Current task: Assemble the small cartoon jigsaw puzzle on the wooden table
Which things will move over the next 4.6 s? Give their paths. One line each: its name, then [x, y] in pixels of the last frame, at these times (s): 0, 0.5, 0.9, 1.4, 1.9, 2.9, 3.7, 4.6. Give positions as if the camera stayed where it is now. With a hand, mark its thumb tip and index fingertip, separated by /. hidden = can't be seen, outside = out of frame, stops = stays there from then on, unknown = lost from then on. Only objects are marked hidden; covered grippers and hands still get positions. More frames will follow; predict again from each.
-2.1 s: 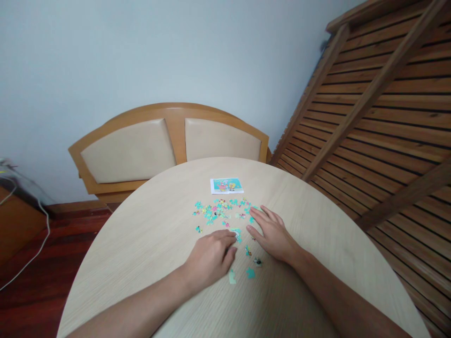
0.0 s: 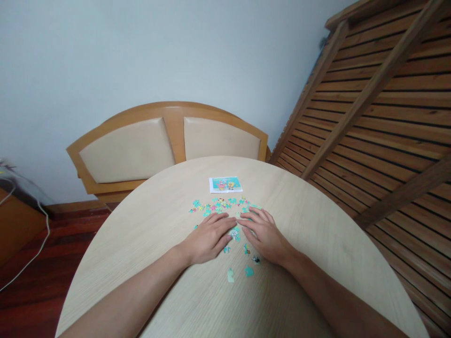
left hand: [231, 238]/[240, 226] [232, 242]/[238, 240] [231, 241]/[238, 240] [227, 241]/[235, 242] [226, 243]/[235, 241] [226, 242]/[235, 240] [234, 235]/[235, 238] [234, 239]/[235, 244]
right hand: [245, 227]/[235, 222] [248, 232]/[244, 232] [244, 234]/[242, 233] [242, 235]/[243, 233] [240, 237]/[242, 234] [246, 223]/[243, 221] [238, 230]/[240, 226] [238, 232]/[238, 222]

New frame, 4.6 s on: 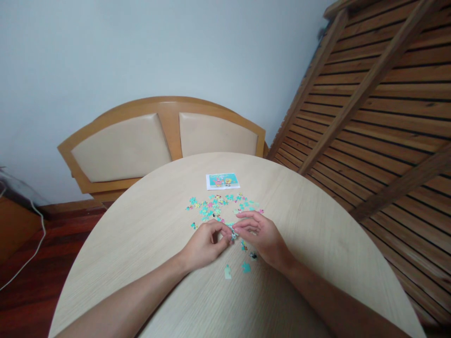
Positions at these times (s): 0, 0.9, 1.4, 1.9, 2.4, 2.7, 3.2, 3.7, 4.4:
left hand: [231, 235]/[232, 241] [230, 228]/[231, 230] [222, 237]/[227, 239] [226, 235]/[228, 239] [222, 232]/[230, 228] [223, 234]/[230, 229] [226, 233]/[231, 233] [225, 234]/[231, 232] [222, 246]/[224, 239]
right hand: [235, 229]/[235, 218] [233, 235]/[230, 228] [241, 232]/[236, 231] [232, 244]/[230, 236] [233, 243]/[229, 236] [232, 244]/[228, 234] [231, 243]/[230, 239] [236, 231]/[234, 234] [235, 255]/[234, 243]

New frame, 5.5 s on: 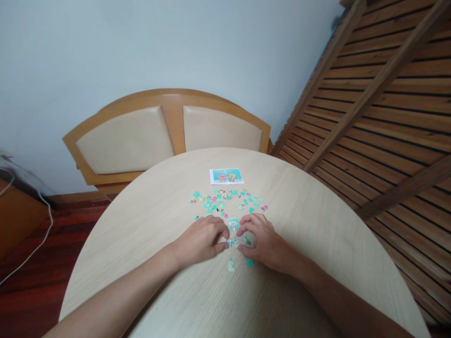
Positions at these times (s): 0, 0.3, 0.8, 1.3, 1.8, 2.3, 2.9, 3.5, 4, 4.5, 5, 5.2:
left hand: [226, 246]/[227, 242] [226, 245]/[228, 242] [226, 243]/[227, 239] [225, 238]/[226, 241] [228, 241]/[230, 241] [229, 240]/[228, 240] [227, 237]/[229, 239] [236, 256]/[233, 250] [236, 253]/[239, 247] [239, 251]/[238, 244] [238, 251]/[237, 241] [238, 250]/[237, 240]
right hand: [241, 248]/[238, 237] [240, 248]/[238, 239] [239, 251]/[239, 241] [237, 256]/[235, 246] [238, 256]/[237, 248] [237, 257]/[237, 247] [249, 247]/[248, 236] [248, 247]/[248, 240] [250, 249]/[249, 241] [245, 252]/[247, 241] stops

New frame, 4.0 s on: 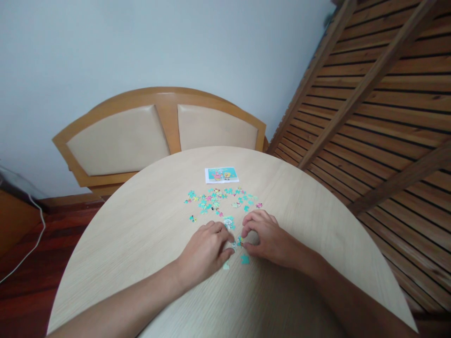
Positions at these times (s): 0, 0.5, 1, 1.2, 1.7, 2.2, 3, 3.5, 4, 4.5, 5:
left hand: [231, 251]/[234, 245] [234, 249]/[233, 242] [234, 249]/[232, 239] [233, 248]/[232, 238] [228, 243]/[230, 244] [225, 246]/[224, 241] [223, 247]/[222, 243] [222, 243]/[220, 241] [222, 244]/[222, 242] [226, 248]/[224, 245] [225, 239]/[224, 243]
right hand: [245, 247]/[244, 239] [240, 249]/[243, 239] [241, 247]/[242, 236] [241, 247]/[242, 236] [237, 254]/[237, 238] [236, 251]/[236, 241] [236, 251]/[236, 242] [236, 249]/[237, 240] [237, 249]/[238, 240] [238, 248]/[239, 239] [238, 253]/[238, 244]

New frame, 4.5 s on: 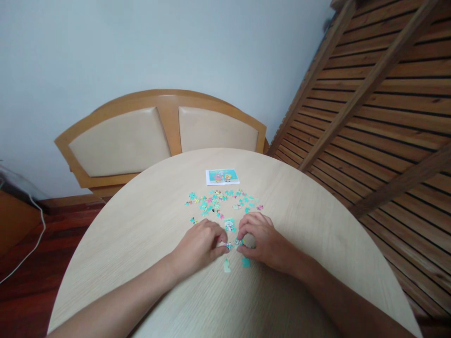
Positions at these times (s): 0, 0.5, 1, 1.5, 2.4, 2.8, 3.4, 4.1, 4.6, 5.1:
left hand: [226, 250]/[224, 248] [226, 242]/[225, 245] [227, 241]/[227, 245] [227, 239]/[228, 243] [229, 239]/[228, 242] [228, 238]/[225, 228] [227, 236]/[228, 218] [229, 238]/[227, 218] stops
right hand: [239, 251]/[240, 242] [239, 256]/[238, 247] [241, 259]/[239, 250] [241, 260]/[240, 251] [240, 263]/[239, 251] [240, 260]/[240, 250] [240, 261]/[240, 250] [239, 258]/[237, 247] stops

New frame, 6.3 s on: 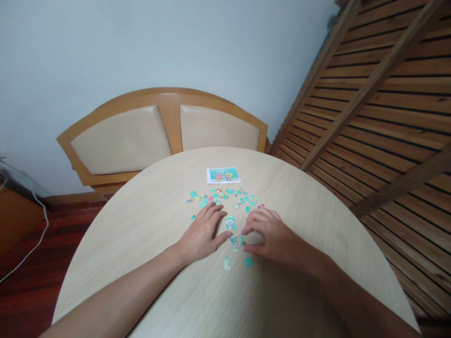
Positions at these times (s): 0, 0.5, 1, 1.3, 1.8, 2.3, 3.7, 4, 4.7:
left hand: [230, 235]/[228, 216] [233, 241]/[227, 215] [233, 241]/[226, 214] [233, 242]/[226, 215] [233, 242]/[226, 214] [233, 241]/[227, 215] [225, 227]/[231, 220] [221, 224]/[224, 211] [216, 219]/[218, 207]
right hand: [243, 251]/[243, 238] [248, 246]/[247, 239] [247, 244]/[245, 238] [246, 242]/[243, 237] [246, 243]/[237, 237] [243, 244]/[240, 243] [238, 241]/[240, 243] [246, 230]/[245, 231] [245, 226]/[246, 228]

